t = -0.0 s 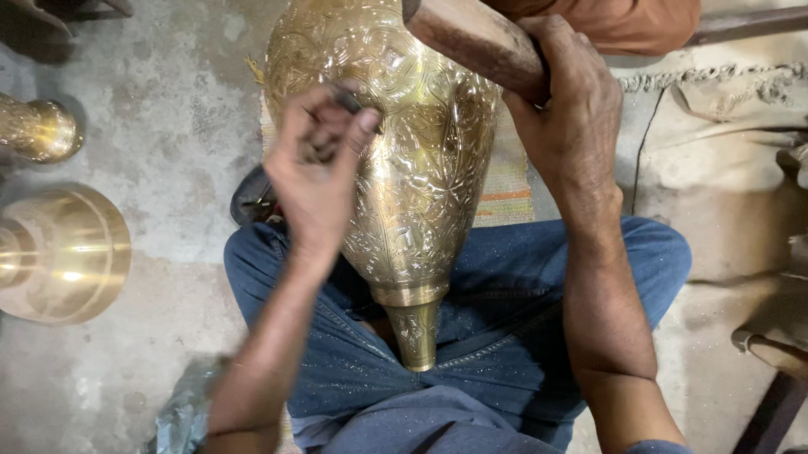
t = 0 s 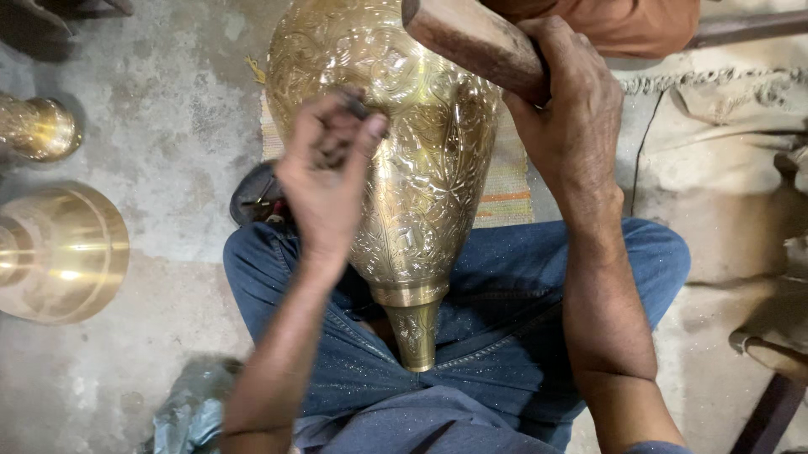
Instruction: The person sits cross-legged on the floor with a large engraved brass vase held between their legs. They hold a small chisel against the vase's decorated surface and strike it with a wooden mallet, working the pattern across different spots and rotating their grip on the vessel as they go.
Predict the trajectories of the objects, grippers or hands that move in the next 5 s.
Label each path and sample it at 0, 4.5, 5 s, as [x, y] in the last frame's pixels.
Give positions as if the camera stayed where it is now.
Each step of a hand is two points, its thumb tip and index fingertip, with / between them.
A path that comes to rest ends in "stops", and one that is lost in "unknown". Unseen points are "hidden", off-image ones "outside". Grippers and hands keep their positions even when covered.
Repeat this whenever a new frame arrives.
small dark metal chisel: [362, 112] [383, 117] [388, 118]
left hand: [371, 117]/[349, 92] [394, 126]/[365, 98] [397, 126]/[372, 99]
right hand: [505, 84]/[523, 35] [504, 16]/[528, 31] unknown

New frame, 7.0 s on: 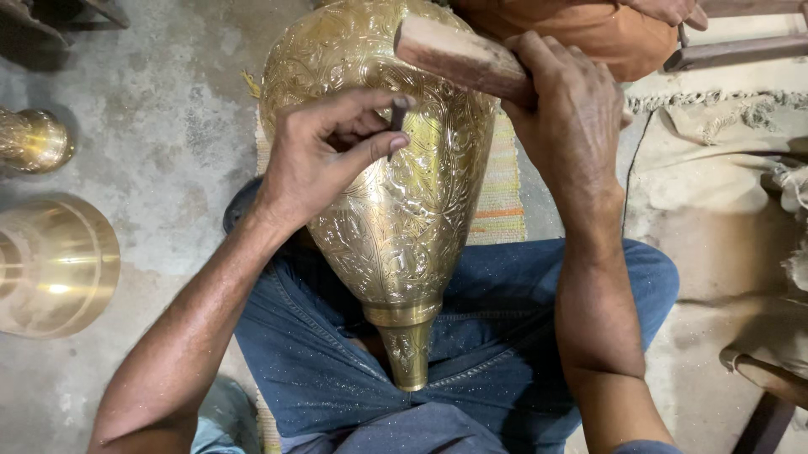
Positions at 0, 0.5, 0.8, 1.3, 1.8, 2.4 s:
wooden mallet stick: [505, 76] [562, 53] [530, 51] [529, 49] [522, 56] [497, 80]
right hand: [506, 94]/[522, 51] [502, 81]/[523, 82] [497, 101]/[516, 83] [494, 91]/[513, 92] [490, 96]/[519, 86] [500, 90]/[514, 50]

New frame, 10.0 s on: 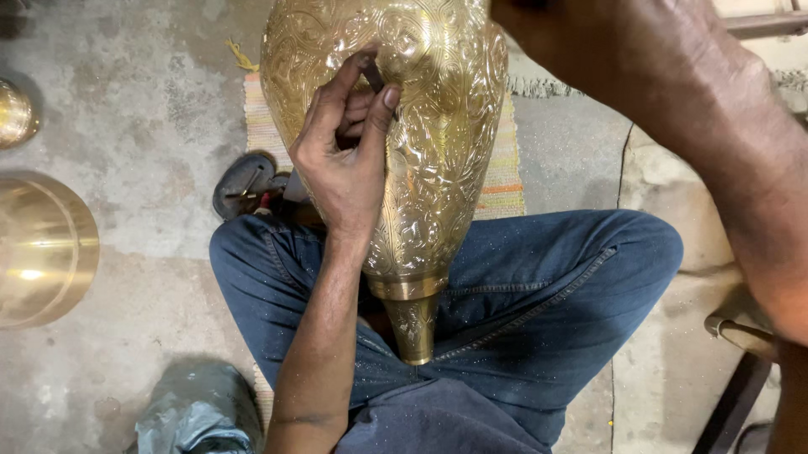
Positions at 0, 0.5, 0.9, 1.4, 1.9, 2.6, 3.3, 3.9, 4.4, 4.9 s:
small dark metal chisel: [379, 84] [382, 84] [387, 87] [391, 86] [393, 87] [395, 90] [398, 93] [398, 97] [390, 99] [391, 95]
wooden mallet stick: hidden hidden [503, 14] [505, 2] [522, 5] [517, 7] [523, 40] [525, 31] [519, 7] [510, 1]
left hand: [392, 99]/[364, 61] [393, 100]/[368, 65] [397, 98]/[372, 64] [398, 99]/[379, 66] [401, 103]/[381, 62] [403, 106]/[387, 66] [405, 108]/[390, 68] [404, 106]/[389, 73] [402, 115]/[384, 81] [400, 115]/[382, 77]

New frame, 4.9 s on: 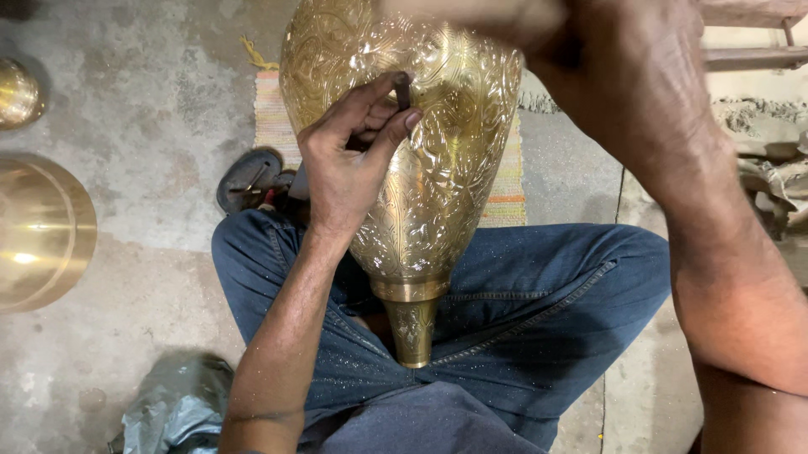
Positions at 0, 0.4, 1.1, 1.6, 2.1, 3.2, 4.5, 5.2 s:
wooden mallet stick: [528, 18] [546, 17] [542, 22] [550, 26] [545, 20] [604, 52] [523, 73] [555, 33]
right hand: [522, 39]/outside [543, 19]/[552, 15] [533, 30]/[556, 21] [524, 44]/[541, 9] [531, 15]/[547, 14] [591, 5]/[583, 11] [517, 60]/[538, 29] [538, 60]/[547, 23]

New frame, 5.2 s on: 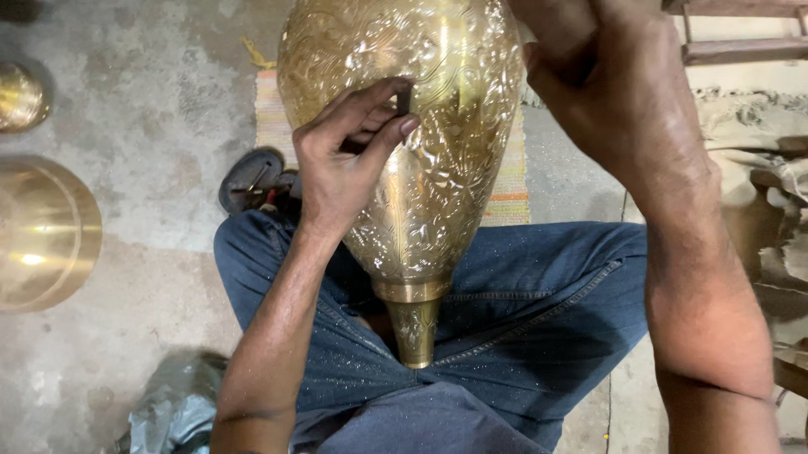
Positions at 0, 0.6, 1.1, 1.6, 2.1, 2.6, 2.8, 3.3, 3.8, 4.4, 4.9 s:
small dark metal chisel: [404, 106] [403, 113] [248, 125] [267, 146] [289, 169] [414, 113] [416, 118] [412, 123] [415, 120] stops
wooden mallet stick: [558, 28] [520, 80] [555, 36] [547, 53] [556, 33] [544, 47] [544, 32] [533, 67] [524, 67] [529, 45] [546, 33]
left hand: [408, 125]/[399, 91] [407, 129]/[400, 99] [252, 108]/[246, 90] [306, 138]/[308, 131] [317, 134]/[311, 124] [424, 134]/[414, 104] [421, 139]/[411, 108] [418, 141]/[406, 112] [420, 139]/[410, 110] stops
right hand: [541, 55]/[550, 17] [525, 71]/[543, 60] [516, 49]/[542, 32] [531, 32]/[515, 59] [518, 40]/[553, 6] [538, 59]/outside [557, 46]/outside [521, 63]/[543, 38] [524, 56]/[540, 37] [513, 69]/outside [493, 54]/[525, 45]

